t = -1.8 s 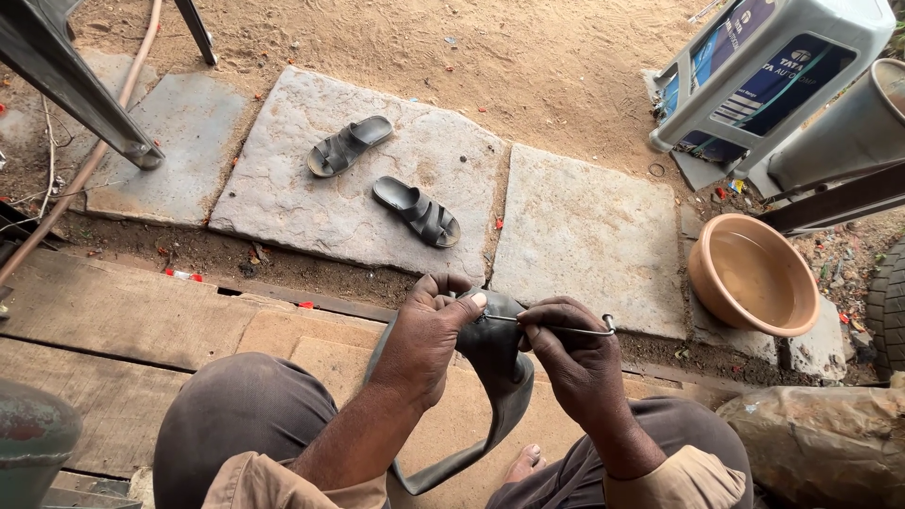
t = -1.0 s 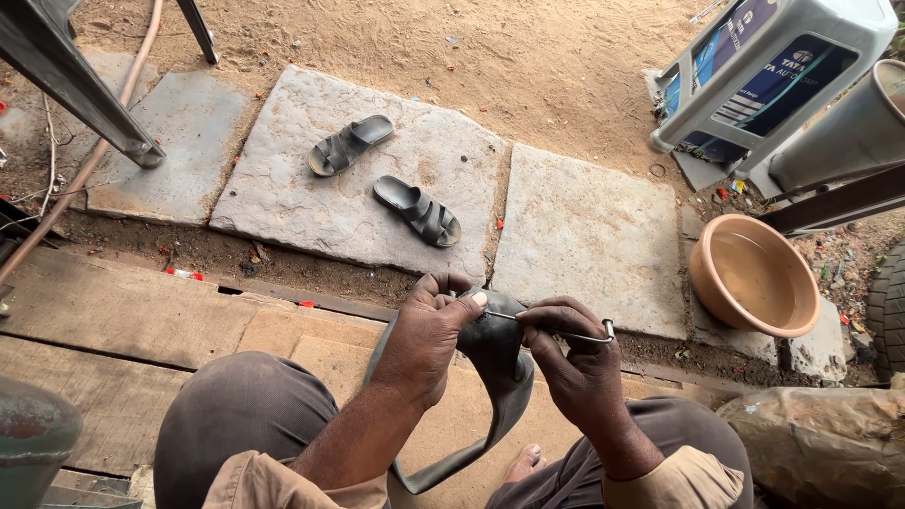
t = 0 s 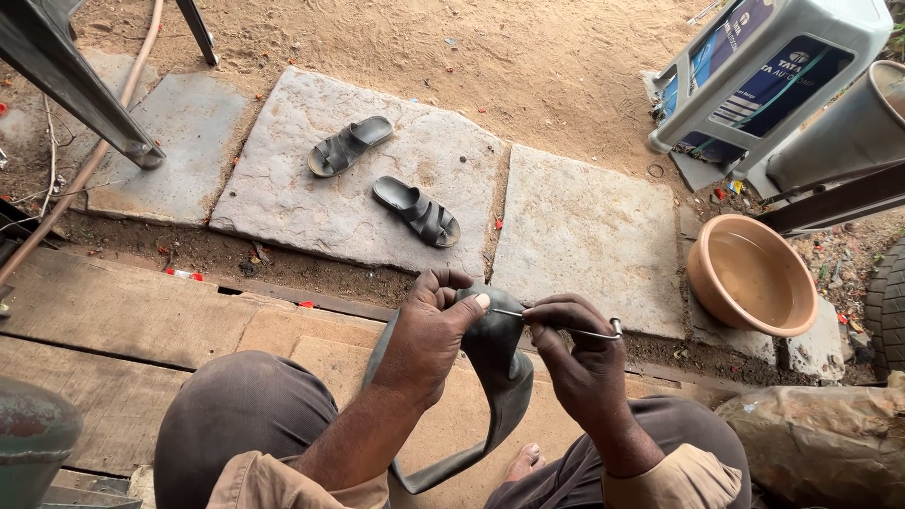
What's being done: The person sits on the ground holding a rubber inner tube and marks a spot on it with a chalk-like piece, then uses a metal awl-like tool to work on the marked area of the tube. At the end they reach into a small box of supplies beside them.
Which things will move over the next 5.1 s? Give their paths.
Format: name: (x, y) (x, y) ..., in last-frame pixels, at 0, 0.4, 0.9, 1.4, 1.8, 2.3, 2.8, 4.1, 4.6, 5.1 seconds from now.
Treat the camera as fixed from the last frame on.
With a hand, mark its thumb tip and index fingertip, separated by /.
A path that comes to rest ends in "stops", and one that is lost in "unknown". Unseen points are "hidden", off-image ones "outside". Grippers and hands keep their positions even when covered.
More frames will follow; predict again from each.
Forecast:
left hand: (481, 298)/(472, 282) (483, 298)/(471, 275) (494, 311)/(478, 278) (498, 317)/(486, 287) (498, 316)/(488, 288) stops
right hand: (533, 326)/(526, 317) (528, 328)/(522, 320) (552, 323)/(541, 316) stops

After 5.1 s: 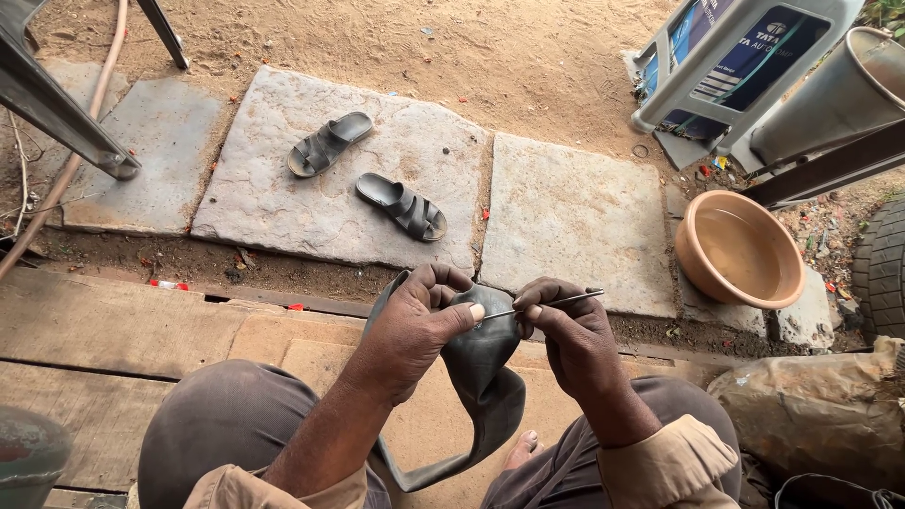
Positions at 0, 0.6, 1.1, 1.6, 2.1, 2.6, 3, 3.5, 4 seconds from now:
black rubber inner tube: (478, 358) (477, 358) (477, 358) (476, 359) (475, 360) (466, 335) (470, 312) (480, 309) (459, 299)
thin metal awl with bent end: (544, 305) (546, 304) (542, 306) (539, 307) (539, 308) (567, 288) (536, 312) (525, 314) (518, 321)
left hand: (478, 310)/(473, 288) (478, 312)/(473, 288) (479, 312)/(473, 288) (479, 313)/(474, 290) (477, 313)/(471, 291) (441, 285)/(435, 262) (405, 267)/(421, 253) (426, 272)/(453, 274) (414, 260)/(437, 271)
right hand: (532, 311)/(521, 307) (534, 309)/(525, 305) (534, 311)/(523, 306) (534, 312)/(522, 306) (534, 310)/(523, 304) (557, 285)/(534, 275) (494, 318)/(496, 298) (497, 312)/(496, 297) (493, 328)/(498, 309)

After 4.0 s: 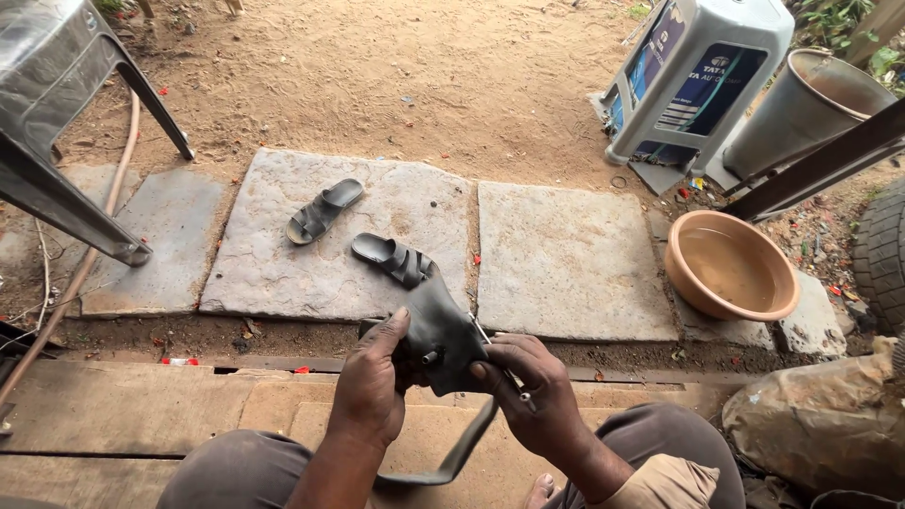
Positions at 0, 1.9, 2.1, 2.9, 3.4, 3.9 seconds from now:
black rubber inner tube: (444, 346) (505, 403) (489, 378) (476, 348) (465, 356) (452, 346)
thin metal awl with bent end: (501, 362) hidden (636, 440) (560, 362) (565, 361) (510, 410)
right hand: (477, 370)/(481, 352) (637, 463)/(601, 460) (579, 437)/(562, 428) (523, 364)/(516, 354) (554, 358)/(543, 334) (493, 405)/(485, 388)

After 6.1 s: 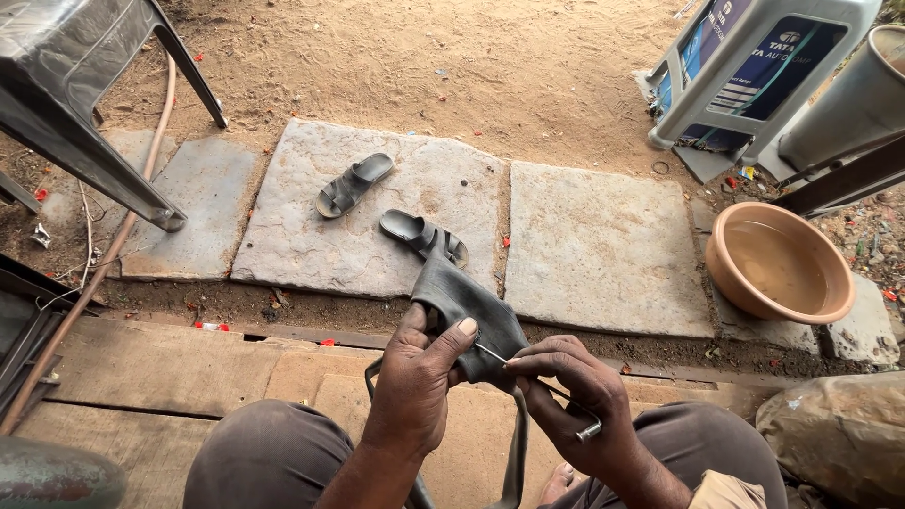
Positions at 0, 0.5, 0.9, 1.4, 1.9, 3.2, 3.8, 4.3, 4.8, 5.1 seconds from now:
black rubber inner tube: (475, 329) (477, 331) (478, 332) (478, 333) (476, 330) (477, 331) (477, 331) (482, 339) (491, 355) (500, 359)
thin metal awl with bent end: (539, 385) (543, 366) (547, 376) (553, 373) (554, 370) (550, 379) (556, 374) (553, 366) (567, 370) (574, 354)
left hand: (466, 323)/(461, 289) (460, 321)/(460, 290) (461, 322)/(462, 291) (462, 322)/(465, 295) (465, 321)/(466, 292) (464, 324)/(466, 294) (465, 326)/(467, 298) (467, 334)/(470, 298) (480, 342)/(484, 309) (484, 345)/(490, 311)
right hand: (522, 385)/(512, 367) (529, 364)/(519, 352) (528, 373)/(516, 366) (537, 369)/(521, 363) (536, 370)/(525, 361) (535, 373)/(521, 364) (543, 369)/(529, 357) (537, 366)/(526, 350) (541, 371)/(536, 361) (551, 354)/(546, 357)

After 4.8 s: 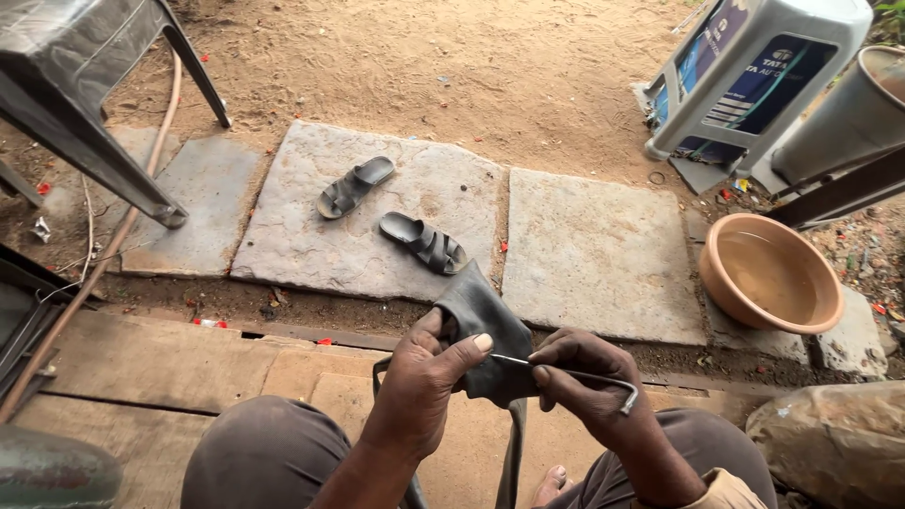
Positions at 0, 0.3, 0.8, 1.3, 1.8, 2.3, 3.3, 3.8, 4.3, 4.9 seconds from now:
black rubber inner tube: (492, 353) (501, 357) (504, 358) (503, 361) (505, 361) (504, 359) (505, 368) (501, 361) (508, 361) (494, 347)
thin metal awl with bent end: (566, 370) (572, 355) (575, 360) (573, 364) (573, 360) (574, 363) (575, 369) (573, 364) (589, 352) (592, 354)
left hand: (482, 340)/(486, 308) (486, 342)/(492, 311) (490, 344)/(494, 317) (489, 344)/(493, 314) (492, 344)/(496, 317) (490, 346)/(494, 314) (492, 350)/(499, 315) (491, 349)/(498, 314) (496, 349)/(504, 318) (482, 339)/(485, 305)
right hand: (539, 371)/(535, 361) (550, 355)/(544, 357) (554, 356)/(547, 360) (554, 358)/(545, 361) (553, 357)/(546, 360) (555, 361)/(544, 357) (557, 368)/(547, 366) (553, 364)/(543, 359) (572, 351)/(560, 344) (572, 356)/(561, 344)

